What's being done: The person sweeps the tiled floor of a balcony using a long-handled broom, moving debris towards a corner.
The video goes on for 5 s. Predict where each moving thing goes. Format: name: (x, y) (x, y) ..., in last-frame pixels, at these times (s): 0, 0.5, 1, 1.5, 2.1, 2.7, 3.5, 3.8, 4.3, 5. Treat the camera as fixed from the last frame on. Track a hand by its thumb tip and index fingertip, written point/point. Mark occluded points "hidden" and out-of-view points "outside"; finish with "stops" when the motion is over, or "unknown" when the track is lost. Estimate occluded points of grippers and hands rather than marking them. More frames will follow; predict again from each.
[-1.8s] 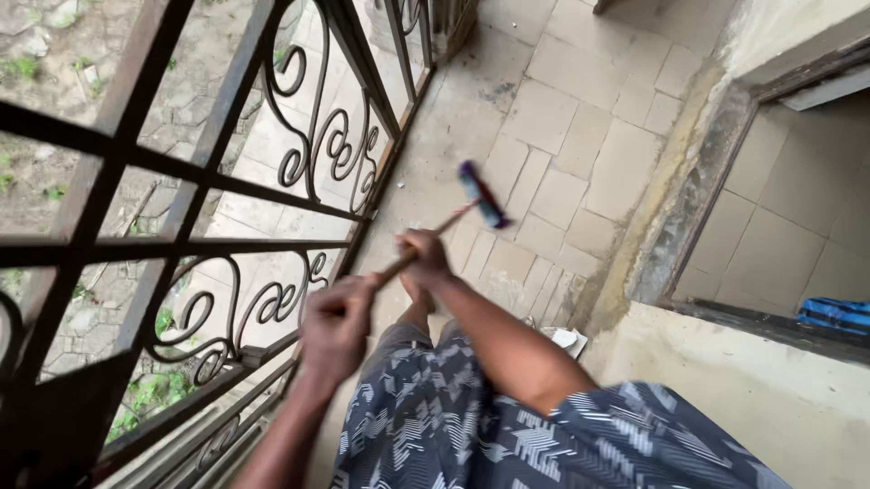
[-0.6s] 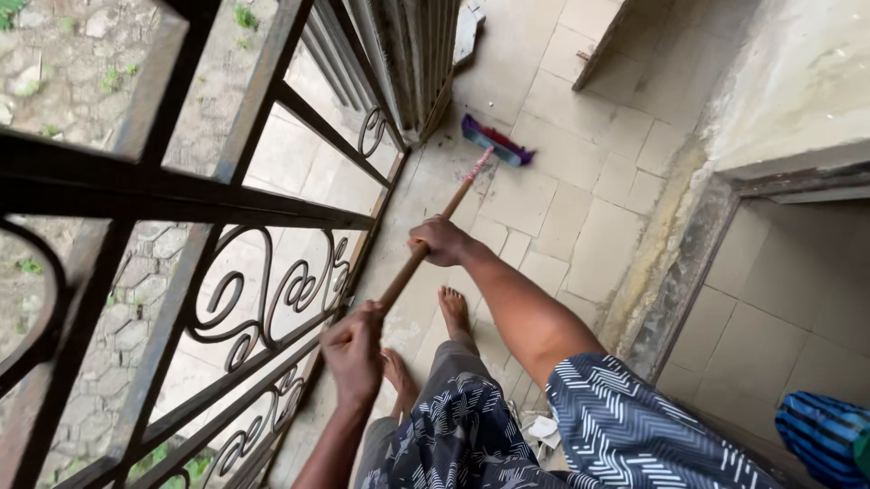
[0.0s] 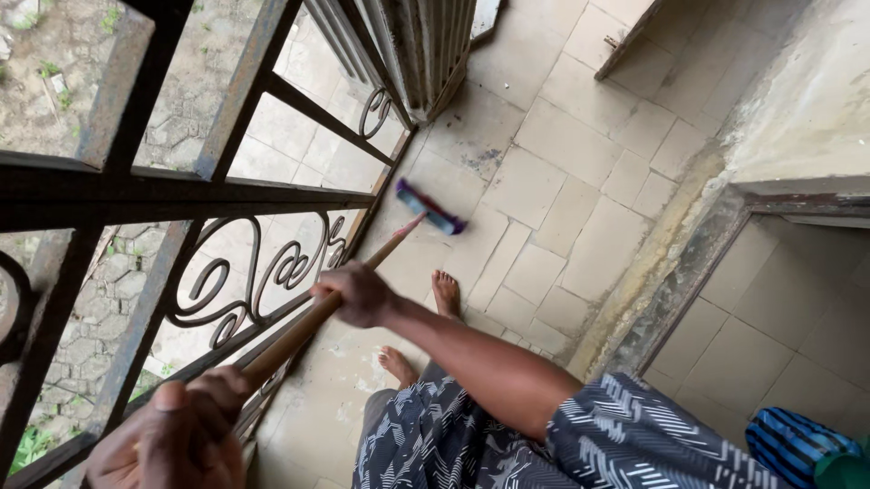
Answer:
long-handled broom with purple head: (364, 269) (455, 142) (409, 251) (377, 268) (392, 312) (292, 427) outside outside outside outside
left hand: (169, 386)/(205, 449) (388, 220)/(406, 244) (258, 389)/(294, 429) (269, 391)/(294, 395) (250, 466)/(285, 483) outside outside outside outside outside
right hand: (314, 294)/(337, 300) (429, 167)/(444, 169) (373, 288)/(379, 290) (346, 301)/(353, 301) (361, 325)/(375, 330) (275, 427)/(288, 425) outside outside outside outside

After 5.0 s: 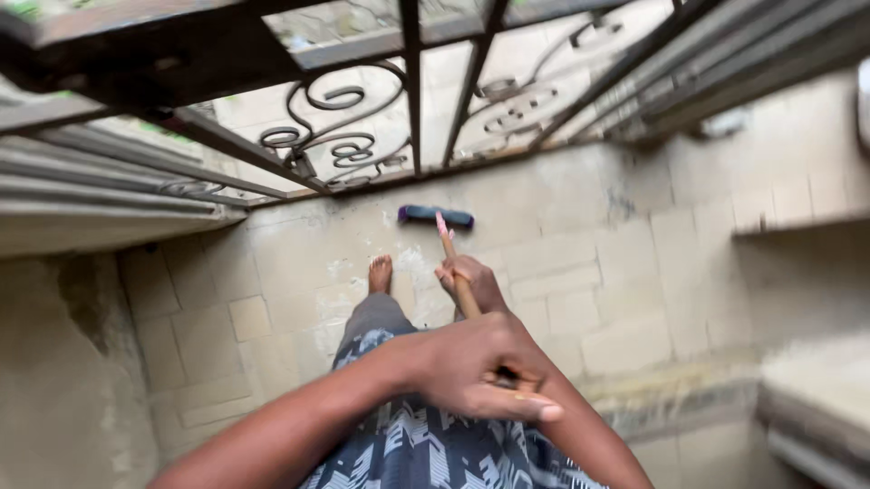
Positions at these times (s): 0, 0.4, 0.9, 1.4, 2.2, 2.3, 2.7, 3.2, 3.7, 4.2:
long-handled broom with purple head: (457, 276) (411, 304) (258, 389) (315, 342) (422, 314) (427, 317) (446, 341) (499, 338) (580, 313) (685, 475)
left hand: (550, 419)/(498, 400) (413, 432)/(402, 448) outside outside (380, 475)/outside outside outside outside (623, 432)/(657, 444) outside
right hand: (440, 267)/(448, 273) (396, 313)/(415, 307) (266, 421)/(283, 405) (329, 363)/(343, 353) (418, 343)/(429, 334) (427, 349)/(438, 339) (437, 376)/(445, 364) (489, 375)/(495, 362) (549, 318)/(553, 309) outside/(649, 475)

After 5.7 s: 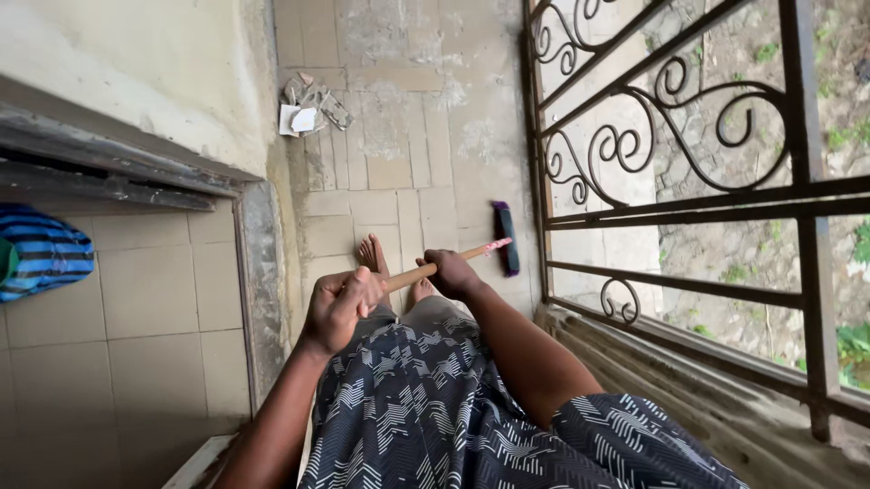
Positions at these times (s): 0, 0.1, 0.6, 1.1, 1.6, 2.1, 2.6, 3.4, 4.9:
long-handled broom with purple head: (435, 268) (429, 264) (312, 251) (434, 258) (378, 254) (456, 261) (448, 261) (450, 263) (269, 390)
left hand: (356, 268)/(353, 310) (336, 265)/(337, 304) (119, 316)/(168, 359) (333, 275)/(344, 308) (216, 296)/(246, 338) (372, 277)/(375, 315) (347, 273)/(352, 313) (348, 285)/(354, 323) (89, 488)/outside
right hand: (417, 261)/(429, 268) (411, 262)/(423, 267) (271, 254)/(289, 260) (407, 260)/(415, 263) (328, 250)/(342, 260) (419, 258)/(429, 267) (413, 249)/(427, 260) (413, 262)/(424, 268) (286, 370)/(298, 364)

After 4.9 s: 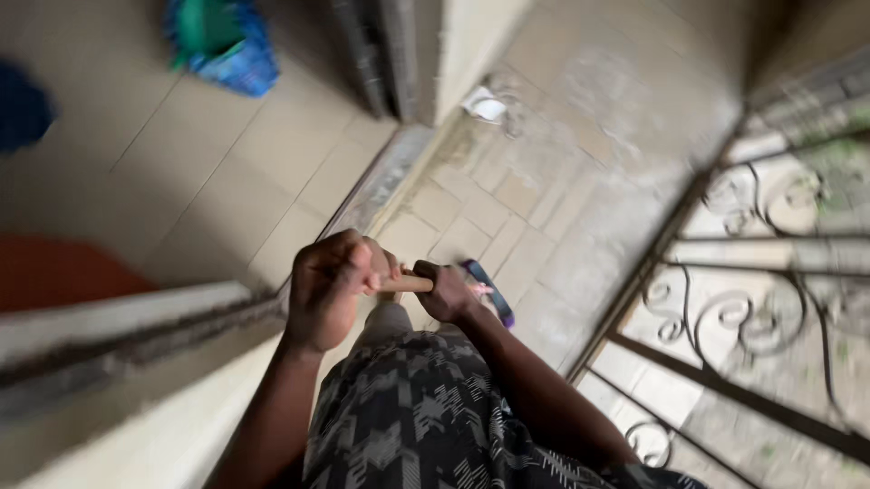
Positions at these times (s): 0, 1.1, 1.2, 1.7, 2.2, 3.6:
long-handled broom with purple head: (435, 284) outside outside outside outside outside
left hand: (363, 251)/(368, 285) outside outside outside outside outside
right hand: (410, 279)/(417, 282) outside outside outside outside outside

